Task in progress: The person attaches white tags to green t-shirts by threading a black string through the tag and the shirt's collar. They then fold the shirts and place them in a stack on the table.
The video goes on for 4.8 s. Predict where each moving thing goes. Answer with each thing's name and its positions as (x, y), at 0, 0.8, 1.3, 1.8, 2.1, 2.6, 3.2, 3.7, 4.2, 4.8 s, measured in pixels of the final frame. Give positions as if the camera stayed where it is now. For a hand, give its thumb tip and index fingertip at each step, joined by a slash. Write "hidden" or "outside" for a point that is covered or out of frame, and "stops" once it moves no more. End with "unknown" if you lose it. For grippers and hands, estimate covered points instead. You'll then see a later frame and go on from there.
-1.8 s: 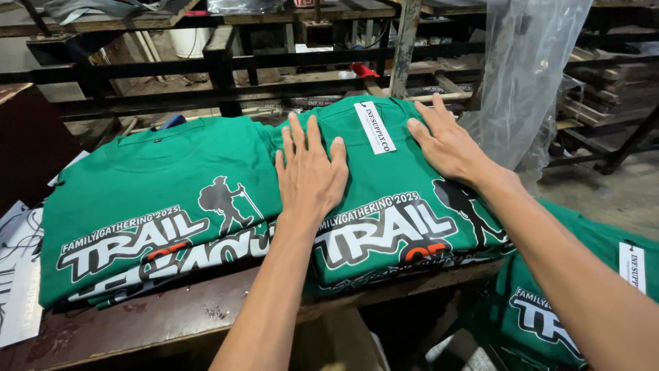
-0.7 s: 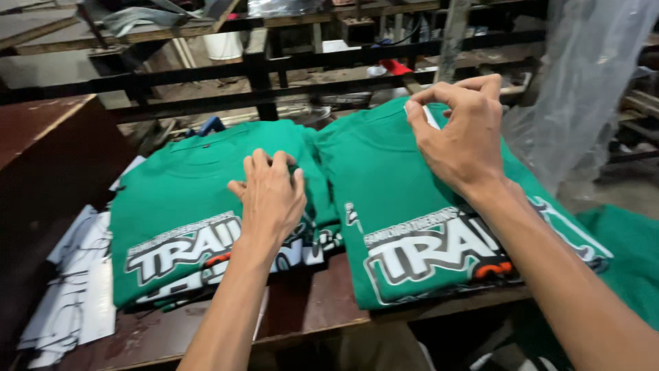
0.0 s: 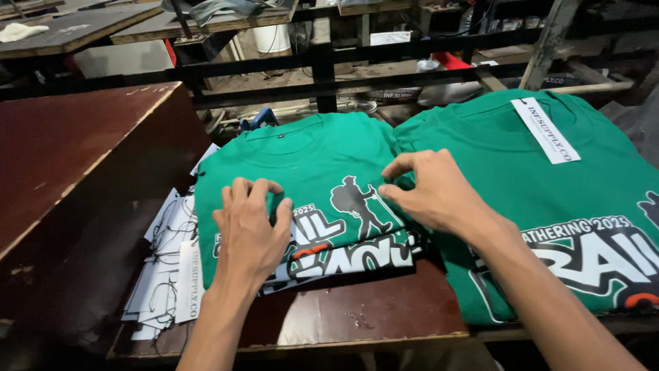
green printed t-shirt: (304, 188) (281, 197) (275, 180) (276, 179) (287, 195) (304, 221) (317, 254) (327, 271) (327, 277) (326, 279)
left hand: (286, 206)/(277, 197) (297, 227)/(297, 240) (243, 238)/(233, 227) (217, 207)/(166, 206) (227, 224)/(206, 224) (235, 225)/(201, 232) (237, 220)/(201, 233) (233, 198)/(200, 209) (223, 194)/(207, 200) (183, 219)/(164, 211)
right hand: (385, 190)/(385, 180) (356, 253)/(352, 201) (363, 143)/(389, 123) (374, 167)/(390, 164) (384, 186)/(396, 186) (385, 172)/(414, 188) (400, 170)/(438, 170) (395, 160)/(409, 151) (394, 168)/(403, 158) (384, 179)/(380, 185)

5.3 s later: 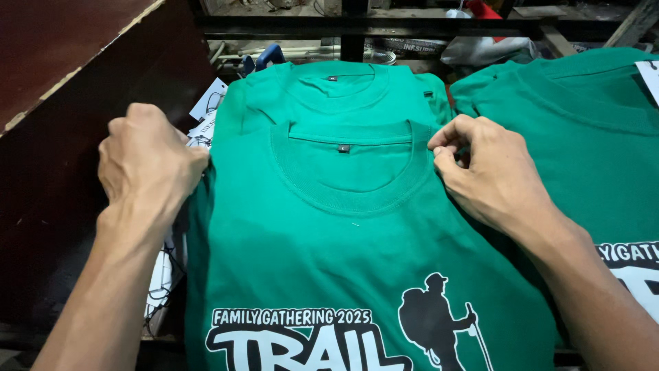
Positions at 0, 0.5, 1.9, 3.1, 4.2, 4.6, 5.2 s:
white tag with black string: hidden (223, 154) (244, 172) (302, 112) (356, 112) (377, 125) (375, 129)
white tag with black string: hidden (239, 136) (207, 132) (201, 186) (154, 188) (206, 175) (200, 144)
left hand: (184, 157)/(186, 151) (252, 105)/(239, 118) (213, 126)/(226, 123) (236, 167)/(223, 159) (276, 143)/(284, 137) (196, 190)/(228, 153) (192, 138)/(178, 133)
right hand: (445, 150)/(434, 155) (376, 145)/(370, 146) (297, 171)/(264, 179) (335, 128)/(329, 121) (385, 115)/(390, 122) (412, 111)/(408, 126) (407, 124)/(407, 130)

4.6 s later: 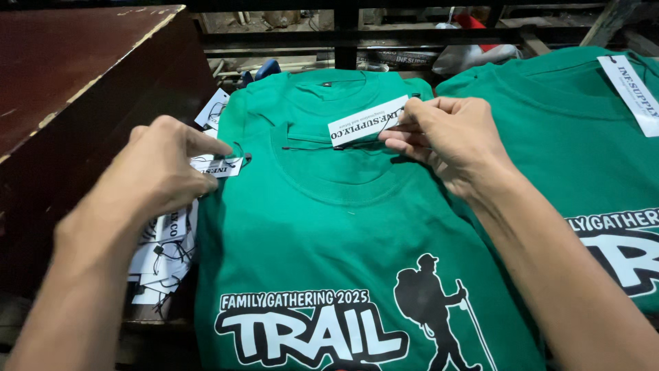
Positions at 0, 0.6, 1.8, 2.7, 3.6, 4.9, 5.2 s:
white tag with black string: (369, 121) (367, 125) (311, 163) hidden (212, 185) stops
white tag with black string: (214, 166) (206, 143) hidden (200, 155) stops
left hand: (204, 185)/(232, 153) (198, 142)/(185, 137) (295, 95)/(285, 92) (301, 144)/(285, 127) (353, 171)/(362, 141) (324, 147)/(328, 147) (323, 152)/(326, 151)
right hand: (400, 107)/(397, 121) (396, 119)/(396, 125) (321, 166)/(318, 190) (358, 125)/(353, 131) (362, 154)/(378, 92) (344, 146)/(338, 144) (346, 146)/(343, 142)

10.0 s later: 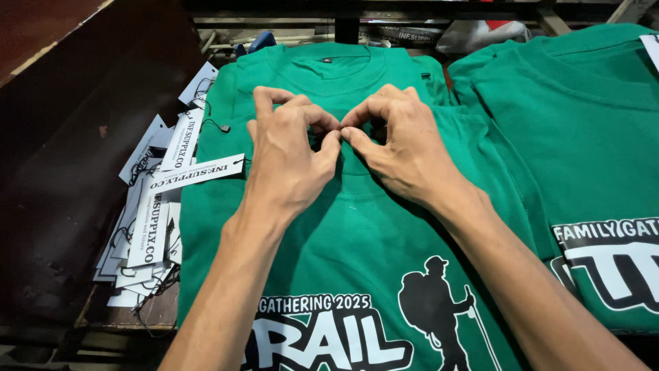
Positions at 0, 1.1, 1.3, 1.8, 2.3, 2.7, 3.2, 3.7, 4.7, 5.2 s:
white tag with black string: (197, 173) (196, 173) (196, 173) (196, 172) (195, 174) (224, 167) (266, 156) (298, 152) stops
left hand: (334, 139)/(338, 141) (338, 139)/(331, 138) (338, 138)/(332, 138) (335, 137)/(330, 132) (336, 141)/(328, 129) (313, 169)/(272, 117) (307, 192)/(224, 128) (245, 155)/(194, 147) (229, 130)/(209, 131) (252, 150)/(231, 110)
right hand: (348, 133)/(347, 133) (346, 130)/(348, 130) (351, 132)/(352, 130) (349, 131)/(351, 132) (352, 134)/(357, 137) (396, 128)/(399, 140) (484, 120)/(485, 133) (502, 134)/(503, 142) (441, 129)/(451, 119) (474, 96)/(465, 95)

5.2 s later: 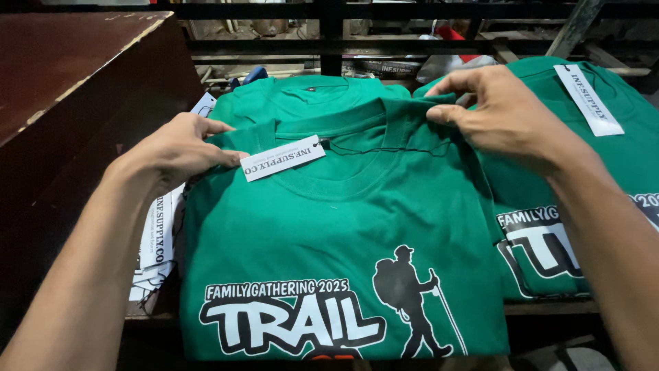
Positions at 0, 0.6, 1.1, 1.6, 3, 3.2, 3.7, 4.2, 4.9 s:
left hand: (248, 160)/(230, 130) (237, 139)/(200, 164) (229, 146)/(225, 133) (229, 153)/(195, 131) (398, 119)/(416, 114) (385, 123)/(406, 120) (391, 113)/(402, 104) (398, 118)/(411, 111) (420, 138)/(415, 134)
right hand: (427, 111)/(420, 112) (418, 109)/(429, 108) (415, 142)/(446, 130) (426, 153)/(439, 140) (423, 137)/(452, 187) (443, 172)/(467, 170) (431, 165)/(435, 147) (476, 172)/(428, 153) (449, 150)/(454, 138)

